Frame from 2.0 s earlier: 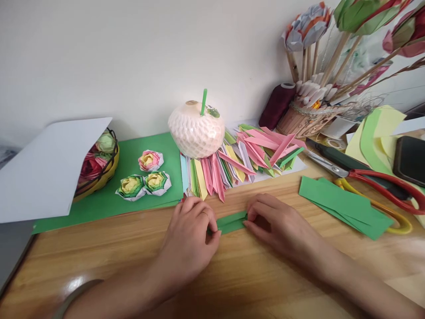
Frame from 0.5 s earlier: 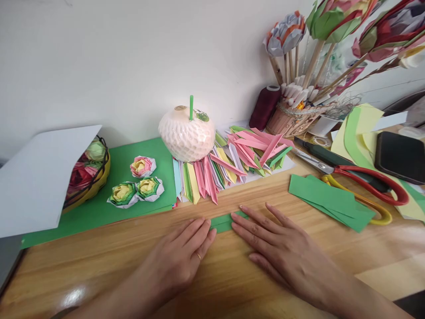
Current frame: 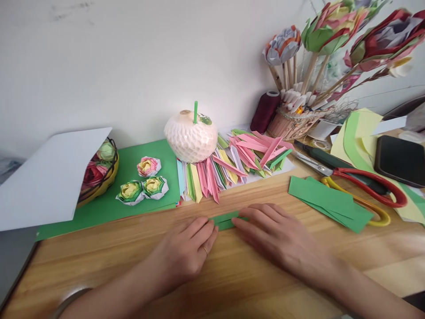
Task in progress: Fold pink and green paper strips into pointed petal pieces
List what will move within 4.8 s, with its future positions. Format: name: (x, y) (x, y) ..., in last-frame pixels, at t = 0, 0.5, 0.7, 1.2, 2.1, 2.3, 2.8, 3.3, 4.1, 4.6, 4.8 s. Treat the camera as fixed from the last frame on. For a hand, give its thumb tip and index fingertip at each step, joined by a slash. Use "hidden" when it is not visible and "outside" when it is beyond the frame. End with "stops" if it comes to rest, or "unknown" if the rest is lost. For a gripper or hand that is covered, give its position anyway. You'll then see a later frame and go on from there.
green paper strip: (224, 221) (225, 217) (225, 218) (225, 222) (234, 235) (239, 241) (235, 241) (233, 161) stops
green paper strip: (329, 198) (329, 198) (329, 198) (329, 198) (329, 198) (329, 198) (329, 198) (329, 198) (310, 184) (281, 202) (241, 228)
left hand: (211, 239)/(218, 230) (216, 220)/(216, 226) (209, 217)/(209, 222) (217, 220)/(215, 225) (221, 229)/(218, 243) (225, 236)/(222, 248) (212, 239)/(213, 250) (193, 203)/(191, 213) (207, 221)/(202, 229) (227, 251)/(229, 230) (233, 262)/(238, 252)
right hand: (247, 232)/(236, 224) (236, 216)/(239, 224) (235, 211)/(238, 217) (242, 216)/(244, 221) (252, 238)/(258, 255) (262, 246)/(256, 261) (258, 249)/(266, 275) (256, 166)/(250, 162) (333, 198)/(323, 197) (308, 219)/(287, 208) (247, 259)/(238, 252)

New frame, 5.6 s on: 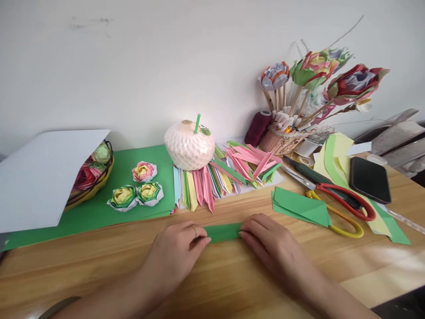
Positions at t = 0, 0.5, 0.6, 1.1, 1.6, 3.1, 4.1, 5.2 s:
green paper strip: (222, 232) (222, 227) (222, 226) (222, 224) (223, 223) (224, 222) (226, 227) (216, 231)
left hand: (203, 235)/(205, 243) (200, 227)/(202, 225) (201, 227)/(202, 228) (200, 222)/(201, 229) (200, 228)/(200, 233) (204, 224)/(208, 230) (211, 234)/(232, 228) (182, 248)/(195, 235)
right hand: (244, 231)/(243, 240) (239, 226)/(247, 236) (240, 226)/(248, 235) (241, 221)/(248, 231) (241, 220)/(244, 225) (239, 216)/(248, 227) (260, 241)/(243, 236) (226, 248)/(210, 236)

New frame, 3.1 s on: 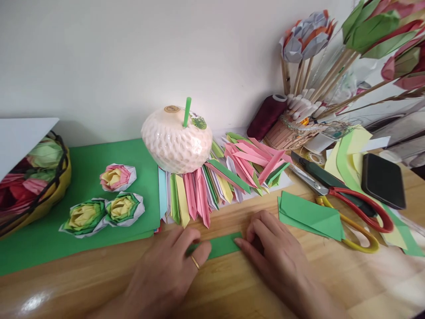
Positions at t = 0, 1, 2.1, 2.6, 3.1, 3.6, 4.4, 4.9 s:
green paper strip: (222, 245) (223, 249) (210, 251) (215, 254) (230, 272) (244, 275) (237, 252) (234, 247)
folded pink paper petal: (203, 200) (203, 200) (203, 200) (203, 200) (207, 217) (213, 237) (204, 233) (204, 233)
left hand: (196, 246)/(202, 249) (206, 257)/(231, 248) (168, 285)/(186, 260) (169, 277)/(184, 264) (217, 300)/(221, 260) (242, 298)/(242, 282) outside/(231, 296) outside/(228, 307)
right hand: (240, 233)/(251, 245) (268, 274)/(245, 259) (224, 275)/(205, 261) (265, 259)/(246, 246) (246, 269)/(247, 279) (258, 313)/(241, 304) (246, 274)/(246, 285) (242, 263)/(245, 275)

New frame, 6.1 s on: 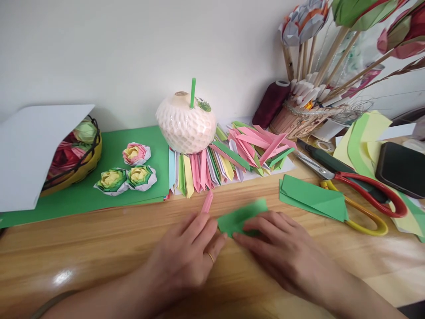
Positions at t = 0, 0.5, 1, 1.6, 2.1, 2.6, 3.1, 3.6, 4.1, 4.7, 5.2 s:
green paper strip: (242, 218) (234, 242) (241, 244) (237, 246) (235, 247) (234, 247) (234, 248) (238, 249) (239, 229) (231, 221) (228, 218)
left hand: (224, 243)/(225, 235) (214, 231)/(218, 221) (214, 235)/(220, 227) (214, 223)/(219, 219) (211, 227)/(221, 217) (212, 229)/(220, 217) (213, 230)/(220, 220) (212, 229)/(219, 225) (219, 255)/(228, 245) (220, 250)/(221, 251) (215, 252)/(218, 261)
right hand: (254, 244)/(234, 239) (228, 243)/(222, 245) (233, 210)/(231, 211) (235, 219)/(225, 217) (236, 225)/(227, 223) (236, 226)/(227, 222) (237, 227)/(224, 218) (264, 240)/(249, 234) (255, 262)/(240, 252) (238, 242)/(235, 249) (237, 233)/(239, 243)

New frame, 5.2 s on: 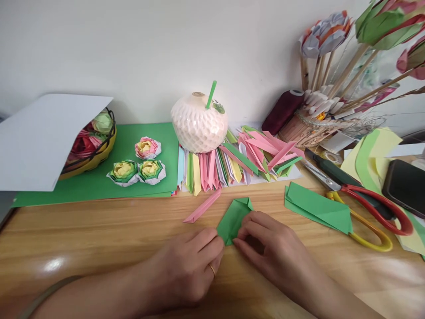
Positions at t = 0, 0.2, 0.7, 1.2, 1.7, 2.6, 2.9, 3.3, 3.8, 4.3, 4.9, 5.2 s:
green paper strip: (234, 220) (233, 219) (234, 218) (234, 219) (236, 238) (234, 248) (233, 249) (234, 248) (239, 245) (234, 221) (231, 217) (231, 215)
left hand: (220, 251)/(221, 260) (220, 253)/(227, 252) (228, 245)/(221, 253) (227, 246)/(222, 248) (220, 232)/(224, 224) (221, 227)/(223, 222) (218, 230)/(225, 220) (218, 228)/(225, 221) (215, 231)/(224, 223) (215, 238)/(218, 230) (218, 226)/(214, 229) (218, 219)/(217, 226)
right hand: (241, 235)/(243, 245) (241, 234)/(243, 244) (242, 235)/(242, 246) (244, 233)/(241, 239) (227, 261)/(221, 243) (242, 235)/(231, 226) (243, 231)/(232, 228) (244, 233)/(231, 227) (264, 236)/(248, 232) (262, 235)/(250, 230) (254, 227)/(249, 230) (249, 229)/(247, 228)

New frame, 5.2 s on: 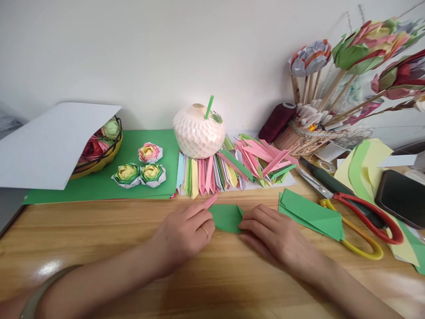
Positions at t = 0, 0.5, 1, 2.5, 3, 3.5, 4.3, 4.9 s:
green paper strip: (226, 218) (224, 214) (224, 212) (226, 209) (225, 212) (225, 214) (237, 232) (230, 214)
left hand: (212, 221)/(212, 229) (214, 217)/(212, 224) (211, 213)/(208, 224) (223, 208)/(214, 224) (210, 226)/(217, 222) (206, 228)/(214, 226) (231, 220)/(239, 210) (214, 209)/(217, 206)
right hand: (242, 232)/(240, 231) (241, 219)/(242, 228) (238, 213)/(244, 223) (246, 222)/(232, 220) (253, 225)/(234, 219) (258, 231)/(237, 221) (260, 271)/(230, 261) (252, 221)/(237, 212)

